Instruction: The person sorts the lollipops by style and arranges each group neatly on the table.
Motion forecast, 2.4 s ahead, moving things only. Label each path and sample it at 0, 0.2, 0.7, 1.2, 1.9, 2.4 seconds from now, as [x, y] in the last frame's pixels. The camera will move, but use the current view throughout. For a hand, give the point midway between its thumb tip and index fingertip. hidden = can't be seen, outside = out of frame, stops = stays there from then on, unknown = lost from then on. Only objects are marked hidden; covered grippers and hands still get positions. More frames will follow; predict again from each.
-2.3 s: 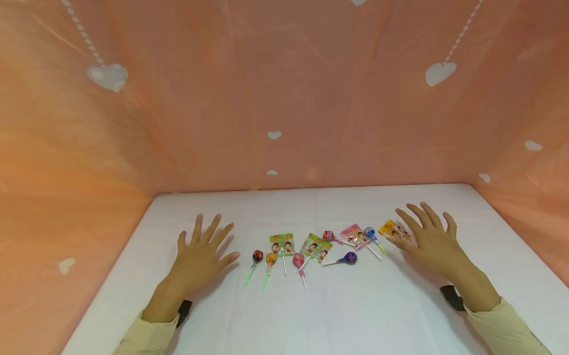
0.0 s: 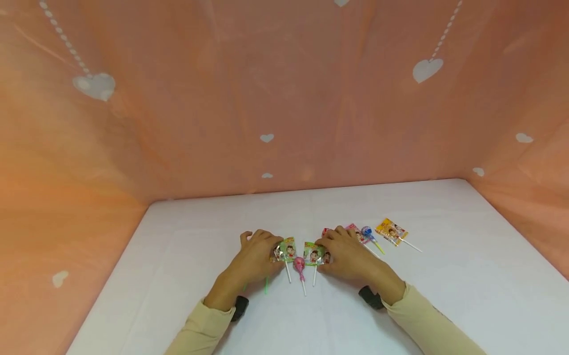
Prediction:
flat lollipop in green wrapper: [284, 250] [283, 245] [273, 236] [251, 228] [245, 234] [247, 232]
left hand: [281, 253] [279, 249] [268, 241] [245, 231] stops

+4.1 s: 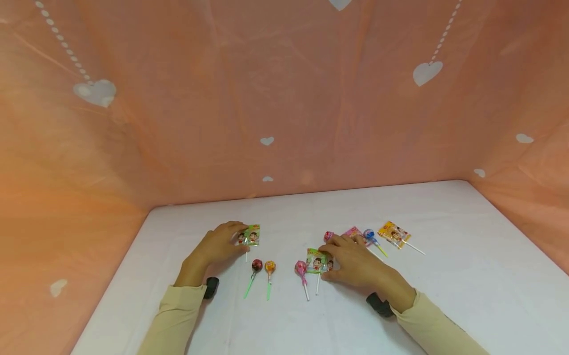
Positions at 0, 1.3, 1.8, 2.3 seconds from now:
flat lollipop in green wrapper: [319, 261] [321, 260] [320, 253] [315, 247]
right hand: [317, 263] [318, 263] [318, 255] [313, 250]

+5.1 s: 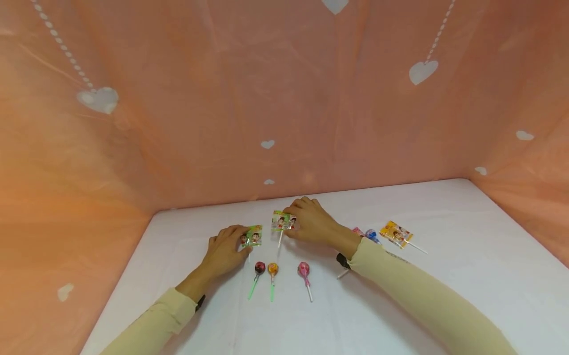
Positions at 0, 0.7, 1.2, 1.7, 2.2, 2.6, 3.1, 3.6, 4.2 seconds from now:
flat lollipop in green wrapper: [284, 222] [282, 227] [279, 231] [276, 233] stops
right hand: [280, 223] [277, 228] [276, 233] [272, 235] stops

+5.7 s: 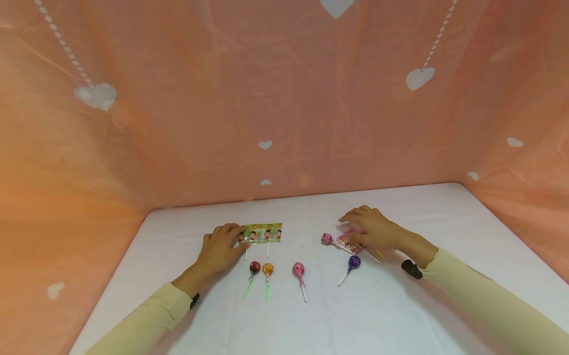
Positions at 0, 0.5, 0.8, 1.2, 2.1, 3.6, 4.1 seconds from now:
flat lollipop in pink wrapper: [350, 241] [352, 243] [352, 243] [352, 242] [353, 242] [355, 230] [350, 227]
right hand: [340, 230] [352, 240] [352, 243] [352, 244] [352, 244] [353, 233] [350, 230]

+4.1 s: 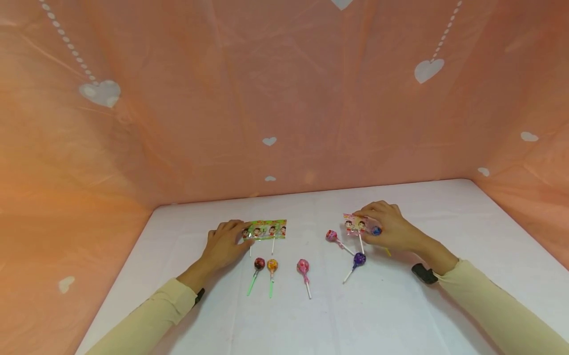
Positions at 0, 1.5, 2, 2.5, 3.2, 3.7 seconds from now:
flat lollipop in pink wrapper: [356, 224] [329, 221] [327, 220] [324, 218] [316, 218] [310, 219]
right hand: [355, 227] [327, 221] [325, 221] [322, 221] [314, 220] [309, 220]

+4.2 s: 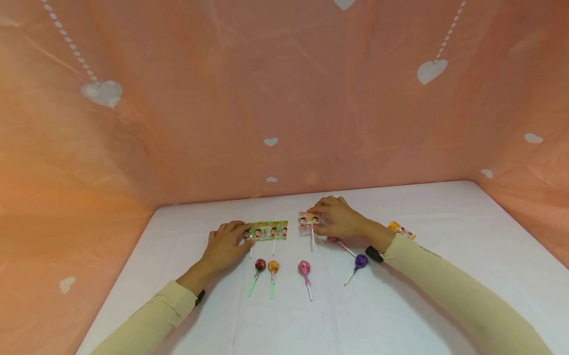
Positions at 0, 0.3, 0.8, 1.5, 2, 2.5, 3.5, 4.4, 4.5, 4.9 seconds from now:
flat lollipop in pink wrapper: [309, 221] [306, 221] [302, 225] [300, 228] [300, 228] [297, 229] stops
right hand: [308, 222] [304, 222] [298, 226] [297, 230] stops

